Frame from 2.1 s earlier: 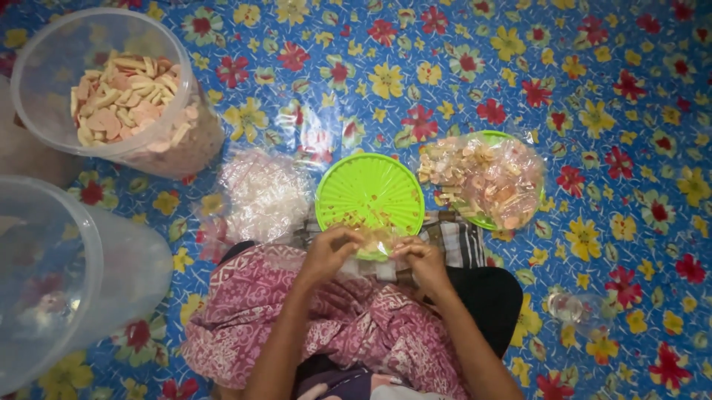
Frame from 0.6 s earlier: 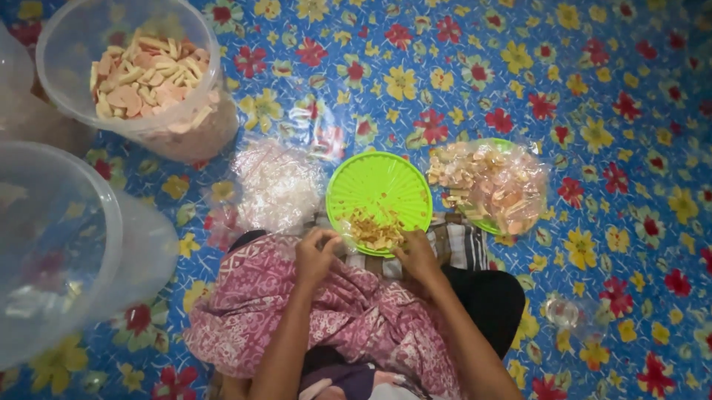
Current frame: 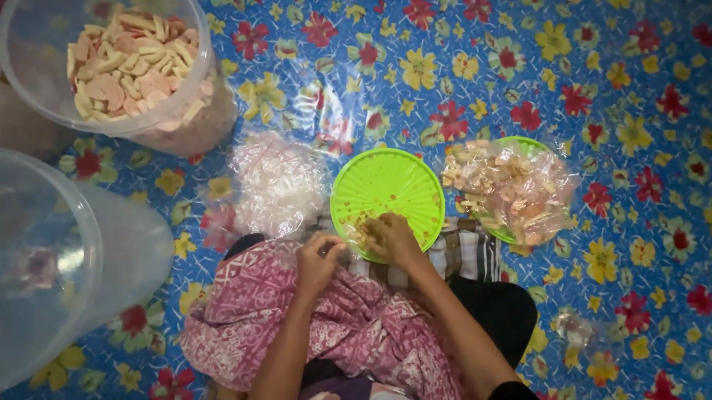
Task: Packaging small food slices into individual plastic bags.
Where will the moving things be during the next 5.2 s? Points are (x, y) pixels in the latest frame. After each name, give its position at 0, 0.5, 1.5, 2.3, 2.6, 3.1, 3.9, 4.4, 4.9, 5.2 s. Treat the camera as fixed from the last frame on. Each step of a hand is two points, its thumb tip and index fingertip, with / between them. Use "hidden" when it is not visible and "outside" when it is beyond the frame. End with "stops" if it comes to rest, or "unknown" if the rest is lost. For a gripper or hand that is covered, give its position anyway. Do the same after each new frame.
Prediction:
small clear plastic bag: (352, 234) (358, 234) (405, 236) (404, 230) (395, 225) (392, 222) (399, 228) (402, 237) stops
left hand: (347, 250)/(343, 247) (349, 250)/(347, 247) (415, 265)/(414, 259) (417, 269)/(394, 219) (408, 256)/(388, 210) (399, 242)/(386, 204) (398, 243)/(395, 234) (388, 246)/(385, 234) (398, 252)/(395, 245) (399, 246)/(398, 243)
right hand: (371, 247)/(368, 224) (383, 232)/(381, 220) (433, 255)/(431, 239) (421, 253)/(423, 234) (407, 242)/(412, 231) (402, 242)/(405, 224) (434, 266)/(417, 247) (434, 266)/(443, 250) (444, 261)/(444, 259) (445, 253)/(443, 252)

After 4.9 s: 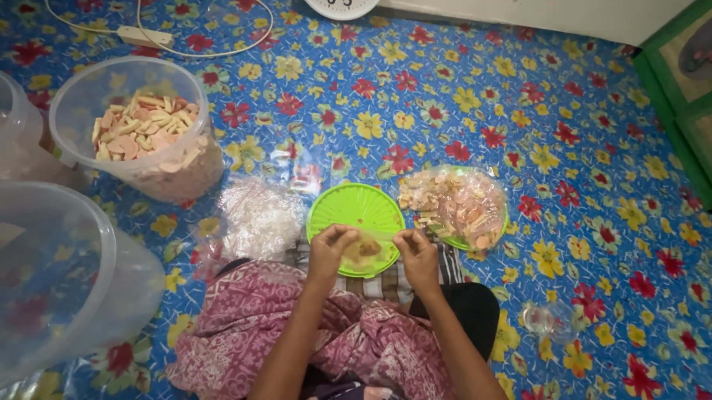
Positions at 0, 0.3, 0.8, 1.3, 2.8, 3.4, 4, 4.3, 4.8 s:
small clear plastic bag: (367, 247) (370, 248) (370, 244) (370, 244) (479, 175) (459, 195) stops
small clear plastic bag: hidden hidden hidden hidden hidden hidden hidden (245, 216) (321, 243)
left hand: (357, 234)/(355, 230) (359, 233)/(359, 232) (371, 236)/(365, 227) (366, 232)/(367, 231) (316, 264)/(321, 256) (260, 246)/(258, 234) (268, 244)/(267, 232) (248, 217)/(247, 214) (318, 239)/(292, 218)
right hand: (396, 239)/(396, 239) (398, 237)/(397, 237) (379, 243)/(378, 238) (378, 242)/(379, 239) (508, 186)/(513, 182) (410, 265)/(410, 258) (398, 265)/(397, 258) (397, 266)/(396, 259) (350, 269)/(351, 257)

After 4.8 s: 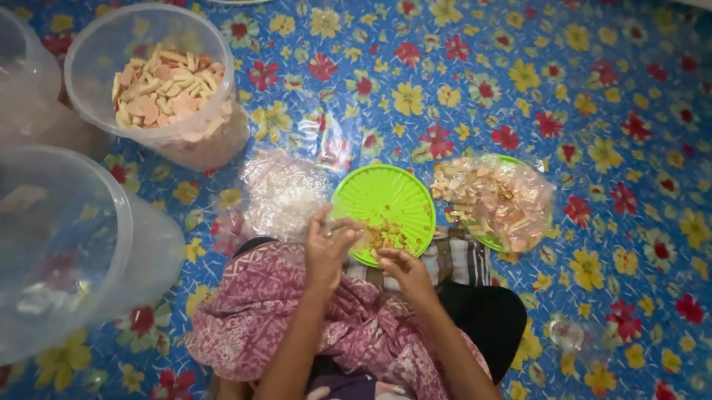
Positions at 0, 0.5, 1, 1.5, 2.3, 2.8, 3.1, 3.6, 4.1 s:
small clear plastic bag: (354, 236) (382, 256) (393, 260) (407, 277) (402, 266) (398, 253) (399, 261) (388, 263) (372, 248)
left hand: (351, 232)/(325, 204) (389, 259)/(362, 226) (369, 254)/(346, 222) (415, 289)/(411, 280) (401, 265)/(396, 264) (378, 251)/(381, 243) (397, 269)/(395, 248) (381, 271)/(378, 260) (348, 255)/(340, 243)
right hand: (381, 263)/(382, 250) (390, 277)/(391, 269) (423, 274)/(423, 270) (409, 290)/(411, 287) (415, 272)/(404, 268) (418, 269)/(410, 261) (409, 274)/(403, 267) (400, 274)/(396, 265) (407, 267)/(404, 257)

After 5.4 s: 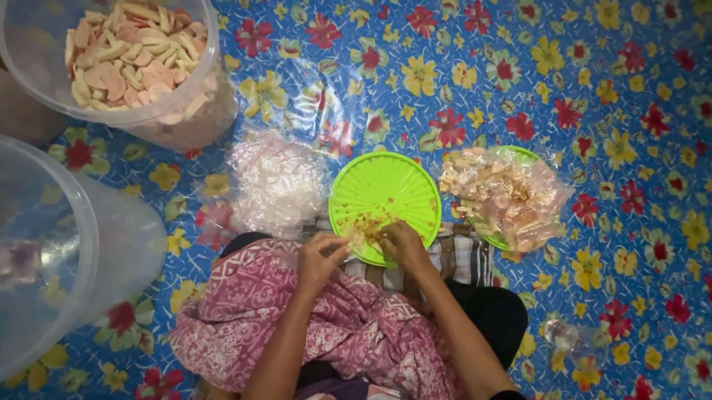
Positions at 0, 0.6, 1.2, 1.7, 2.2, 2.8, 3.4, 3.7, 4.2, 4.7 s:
small clear plastic bag: (356, 238) (380, 243) (409, 259) (410, 253) (399, 246) (395, 234) (395, 235) (397, 240) (406, 259) (412, 269)
left hand: (348, 252)/(344, 240) (370, 254)/(368, 241) (400, 265)/(399, 257) (412, 270)/(404, 234) (407, 259)/(397, 228) (403, 243)/(395, 219) (406, 242)/(396, 218) (410, 255)/(403, 227) (401, 247)/(402, 242) (405, 259)/(404, 258)
right hand: (382, 243)/(380, 234) (397, 240)/(397, 228) (426, 263)/(422, 247) (425, 260)/(422, 241) (407, 249)/(414, 229) (403, 231)/(410, 214) (405, 233)/(405, 224) (406, 244)/(409, 232) (418, 266)/(413, 253) (423, 272)/(425, 267)

